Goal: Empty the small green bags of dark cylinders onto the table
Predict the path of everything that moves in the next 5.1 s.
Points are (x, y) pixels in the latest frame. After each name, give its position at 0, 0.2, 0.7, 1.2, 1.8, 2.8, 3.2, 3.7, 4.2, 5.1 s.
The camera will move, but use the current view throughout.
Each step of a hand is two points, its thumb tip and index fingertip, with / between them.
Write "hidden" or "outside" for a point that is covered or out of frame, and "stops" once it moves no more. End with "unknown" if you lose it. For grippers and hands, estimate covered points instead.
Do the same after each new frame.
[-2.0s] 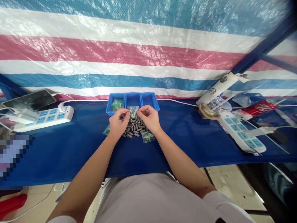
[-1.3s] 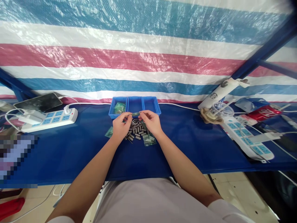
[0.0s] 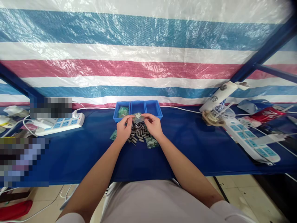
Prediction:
small green plastic bag: (138, 118) (133, 115) (123, 113) (125, 113) (122, 116) stops
left hand: (132, 118)/(134, 117) (127, 115)/(127, 114) (119, 115)/(121, 113) (124, 116)/(125, 114) (125, 117)/(128, 116) (132, 120)/(135, 119) stops
right hand: (144, 119)/(141, 116) (145, 119)/(141, 115) (145, 120)/(141, 119) (137, 130)/(134, 129) (125, 147)/(122, 140) (129, 140)/(126, 136) (144, 120)/(141, 117) (148, 121)/(143, 119) (146, 120)/(143, 119) (145, 121)/(141, 119)

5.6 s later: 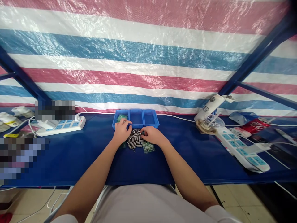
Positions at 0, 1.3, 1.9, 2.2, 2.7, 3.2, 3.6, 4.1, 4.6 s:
left hand: (130, 125)/(132, 124) (136, 128)/(138, 127) (132, 124)/(133, 122) (132, 123)/(133, 123) (131, 124)/(133, 124) (133, 125)/(132, 123) (133, 125)/(132, 120) (133, 124)/(134, 124) (133, 124)/(134, 123)
right hand: (143, 135)/(141, 134) (139, 128)/(138, 123) (140, 125)/(139, 125) (141, 124)/(139, 124) (141, 124)/(139, 125) (141, 125)/(142, 119) (142, 124)/(141, 124) stops

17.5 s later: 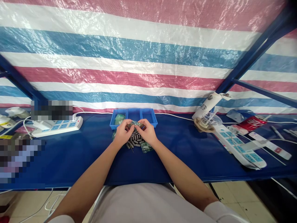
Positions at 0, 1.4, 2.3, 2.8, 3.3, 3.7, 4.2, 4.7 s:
small green plastic bag: (136, 124) (134, 123) (122, 118) (124, 118) (121, 117) stops
left hand: (133, 126)/(132, 122) (133, 124)/(131, 120) (123, 121)/(125, 119) (126, 123)/(127, 121) (125, 122)/(125, 119) (126, 122)/(126, 119) (127, 122)/(127, 123) (126, 122)/(125, 117)
right hand: (136, 126)/(138, 123) (134, 128)/(138, 127) (135, 136)/(131, 135) (134, 137)/(131, 135) (134, 137)/(131, 135) (134, 137)/(131, 135) (134, 137)/(131, 135) (127, 144)/(125, 139)

